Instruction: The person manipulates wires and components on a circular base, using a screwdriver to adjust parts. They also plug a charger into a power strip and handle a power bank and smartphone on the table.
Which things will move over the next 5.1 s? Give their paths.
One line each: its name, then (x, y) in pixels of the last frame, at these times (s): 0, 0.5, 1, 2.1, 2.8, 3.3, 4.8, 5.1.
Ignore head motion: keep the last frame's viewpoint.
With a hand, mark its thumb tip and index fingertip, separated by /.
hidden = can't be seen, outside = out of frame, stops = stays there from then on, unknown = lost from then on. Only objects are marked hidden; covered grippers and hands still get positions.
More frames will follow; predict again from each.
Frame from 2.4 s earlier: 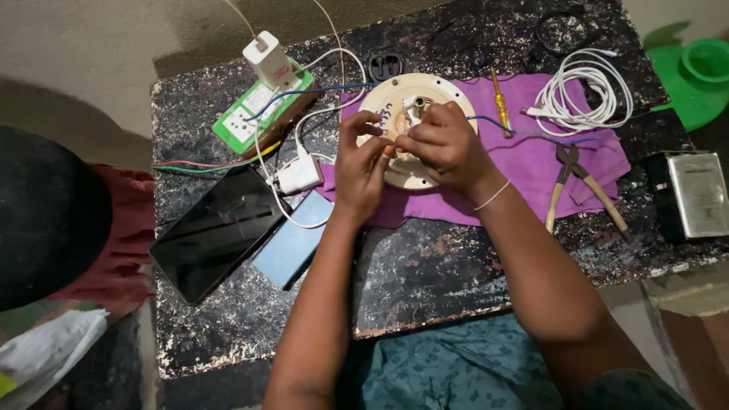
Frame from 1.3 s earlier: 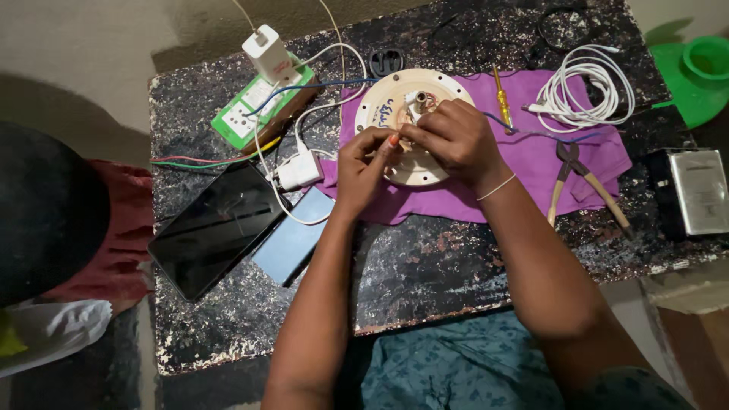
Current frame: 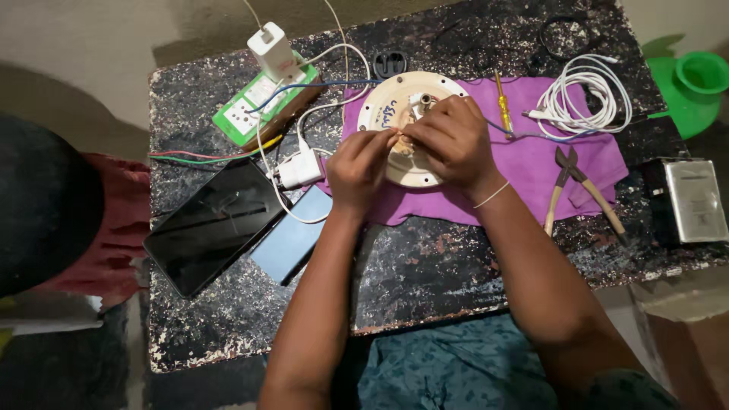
blue wire piece: (507, 132) (506, 135) (507, 133) (518, 142) (456, 105) (428, 118) hidden hidden
left hand: (394, 140)/(392, 128) (388, 138)/(390, 131) (394, 141)/(391, 131) (478, 200)/(480, 165) (369, 198)/(372, 167) (443, 117)/(439, 95) (423, 124)/(419, 113) (421, 122)/(419, 110)
right hand: (405, 144)/(408, 128) (403, 147)/(403, 129) (408, 140)/(407, 128) (572, 98)/(578, 95) (525, 52)/(523, 68) (452, 90)/(455, 93) (436, 114)/(438, 104) (433, 112)/(439, 105)

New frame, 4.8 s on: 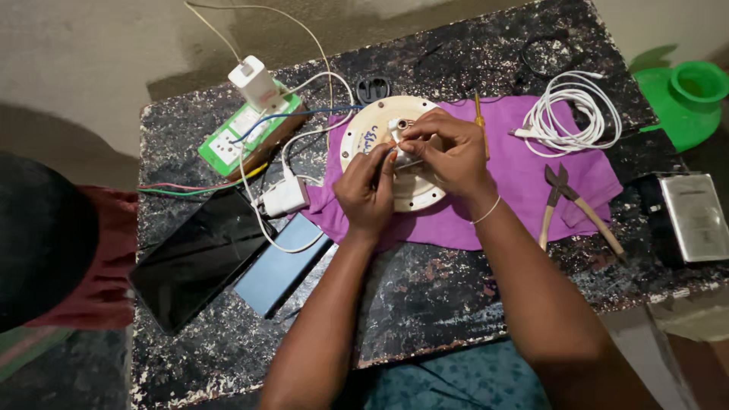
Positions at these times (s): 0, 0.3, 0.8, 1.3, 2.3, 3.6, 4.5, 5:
right hand: (405, 146)/(406, 135) (401, 144)/(406, 137) (402, 141)/(401, 129) (410, 138)/(409, 139) (409, 149)/(404, 139) (399, 140)/(396, 126) (405, 136)/(402, 138) (412, 130)/(397, 134)

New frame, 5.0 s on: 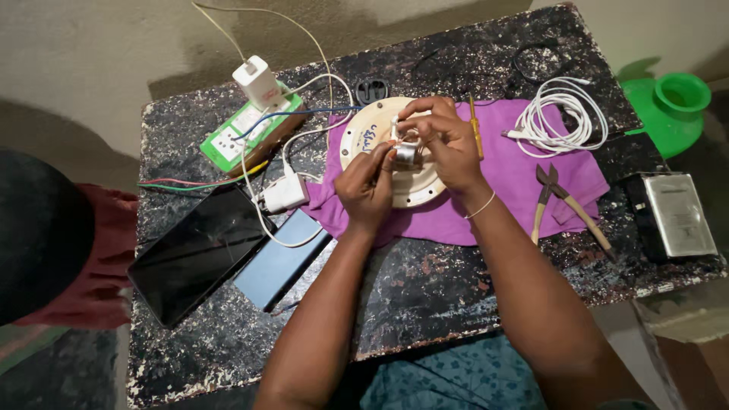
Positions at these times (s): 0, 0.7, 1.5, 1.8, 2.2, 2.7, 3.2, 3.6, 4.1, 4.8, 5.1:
blue wire piece: hidden hidden hidden hidden (444, 108) (438, 99) (445, 115) (442, 94) (463, 130) (465, 121) (467, 119)
left hand: (392, 154)/(389, 141) (394, 158)/(394, 143) (391, 155)/(391, 149) (394, 155)/(393, 147) (411, 161)/(408, 150) (387, 147)/(384, 137) (383, 150)/(378, 135) (380, 143)/(368, 122) (382, 146)/(381, 129) (380, 145)/(372, 135) (382, 146)/(376, 138)
right hand: (414, 126)/(400, 131) (405, 149)/(404, 137) (400, 149)/(403, 143) (403, 149)/(404, 143) (486, 87)/(484, 86) (520, 81)/(554, 61) (464, 96)/(450, 81) (489, 93)/(487, 72) (430, 120)/(416, 106) (442, 119)/(436, 102) (451, 111)/(441, 98)

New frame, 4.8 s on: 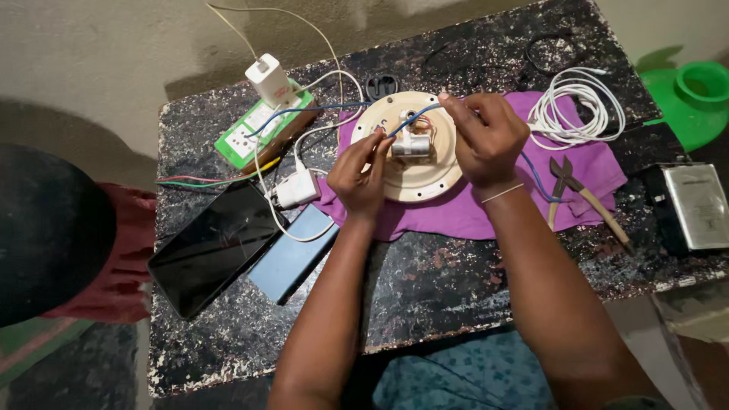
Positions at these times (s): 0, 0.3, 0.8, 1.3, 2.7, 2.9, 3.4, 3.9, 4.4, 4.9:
blue wire piece: (473, 114) (476, 111) (482, 108) (469, 113) (545, 74) (555, 67) (541, 72) (537, 87) (516, 96) (559, 104)
blue wire piece: (305, 108) (305, 108) (305, 108) (305, 108) (305, 108) (305, 108) (305, 108) (295, 112) (262, 125) (337, 170)
left hand: (387, 140)/(380, 130) (389, 141)/(384, 133) (409, 154)/(409, 149) (374, 135)/(367, 145) (363, 132)/(362, 123) (353, 132)/(351, 124) (327, 124)/(286, 106) (322, 123)/(283, 105) (309, 128)/(243, 126) (423, 178)/(346, 170)
right hand: (450, 112)/(443, 95) (458, 104)/(448, 91) (470, 93)/(460, 78) (451, 105)/(445, 92) (537, 62)/(518, 66) (554, 62)/(522, 70) (544, 69)/(517, 77) (511, 94)/(524, 70) (475, 98)/(506, 63) (441, 114)/(444, 90)

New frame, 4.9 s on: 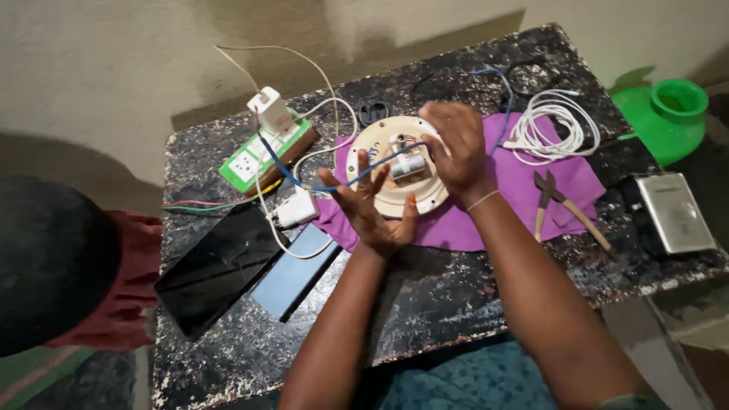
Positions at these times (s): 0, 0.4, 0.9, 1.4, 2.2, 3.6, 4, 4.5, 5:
blue wire piece: (330, 188) (313, 167) (510, 82) (499, 102) (493, 110) (483, 120) stops
left hand: (410, 193)/(338, 185) (376, 184)/(293, 169) (392, 169)/(368, 141) (374, 164)/(376, 149) (363, 165)/(372, 157) (354, 162)/(349, 147) (350, 161)/(351, 152) stops
right hand: (424, 135)/(425, 114) (409, 156)/(404, 144) (487, 108)/(490, 99) (485, 133)/(485, 135) (493, 135)/(488, 140) (490, 128)/(495, 133) (504, 129)/(498, 130) (511, 162)/(518, 137) (487, 224)/(490, 185)

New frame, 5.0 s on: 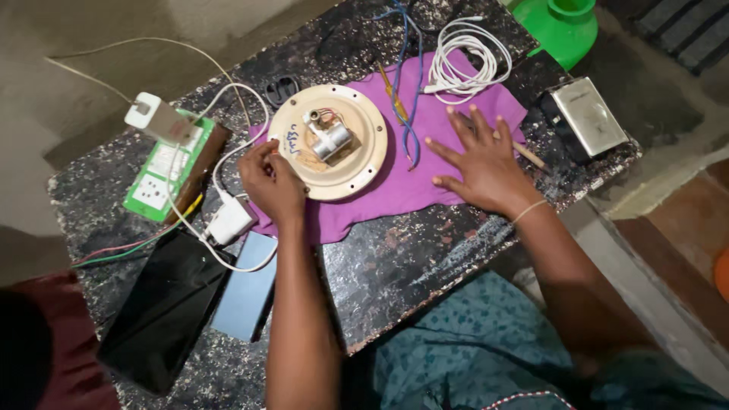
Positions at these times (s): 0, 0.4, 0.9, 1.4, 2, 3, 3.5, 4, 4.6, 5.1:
right hand: (434, 182)/(427, 141) (438, 180)/(434, 139) (440, 175)/(440, 135) (439, 175)/(440, 139) (423, 192)/(426, 147) (420, 183)/(429, 133) (406, 173)/(428, 122) (410, 172)/(438, 123) (439, 168)/(450, 128) (439, 171)/(450, 132)

